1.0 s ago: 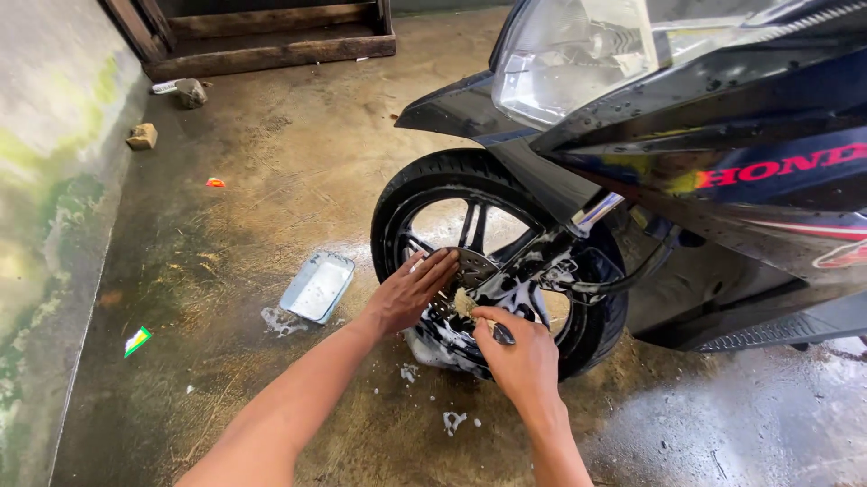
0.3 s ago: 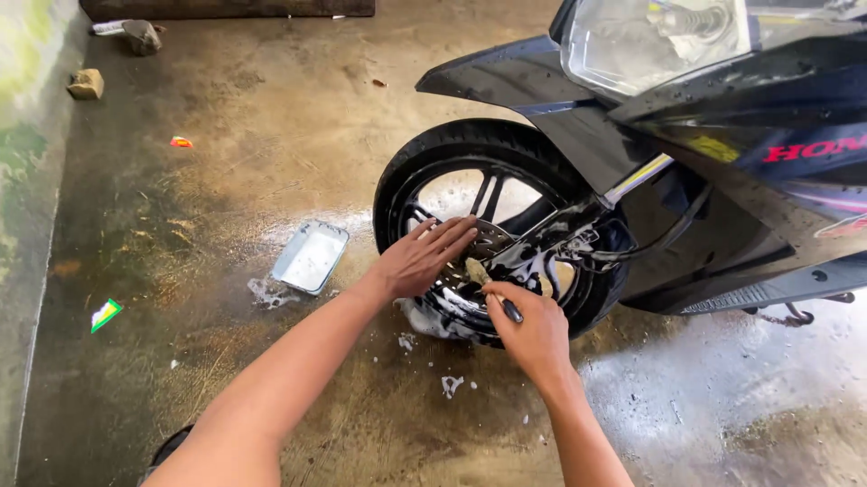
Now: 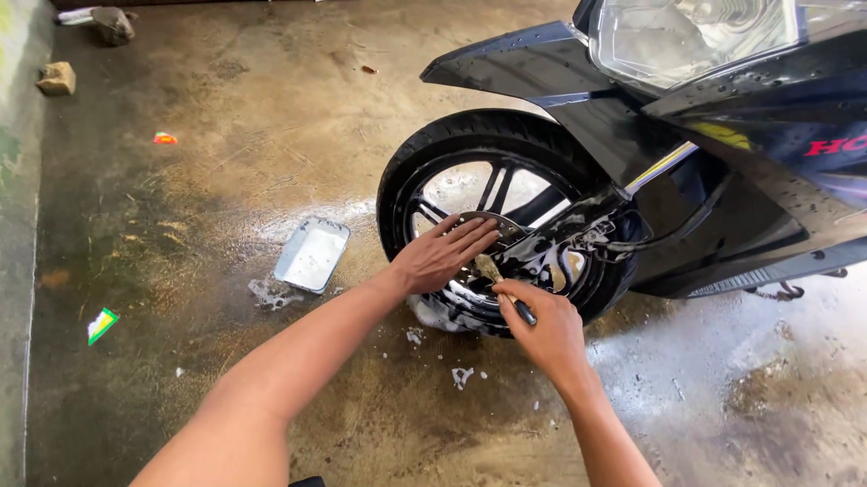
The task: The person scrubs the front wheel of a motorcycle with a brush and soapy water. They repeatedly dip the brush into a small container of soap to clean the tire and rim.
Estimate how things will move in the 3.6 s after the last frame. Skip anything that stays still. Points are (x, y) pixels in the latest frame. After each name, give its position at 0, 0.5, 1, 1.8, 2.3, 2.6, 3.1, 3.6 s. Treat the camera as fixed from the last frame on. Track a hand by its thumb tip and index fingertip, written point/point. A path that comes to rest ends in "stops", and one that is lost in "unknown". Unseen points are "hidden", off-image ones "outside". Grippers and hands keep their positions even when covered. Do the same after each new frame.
small brush with black handle: (505, 289) (488, 294) (483, 295) (495, 288) (495, 296) (506, 292) stops
left hand: (447, 257)/(493, 228) (460, 251)/(495, 224) (453, 250)/(476, 232) (454, 260)/(468, 240) (445, 260)/(474, 240) (442, 263)/(465, 245) (444, 264)/(477, 245) (447, 262)/(475, 242)
right hand: (504, 298)/(495, 286) (484, 304)/(482, 292) (477, 303)/(476, 294) (491, 303)/(486, 297) (492, 305)/(488, 296) (506, 299)/(501, 295) stops

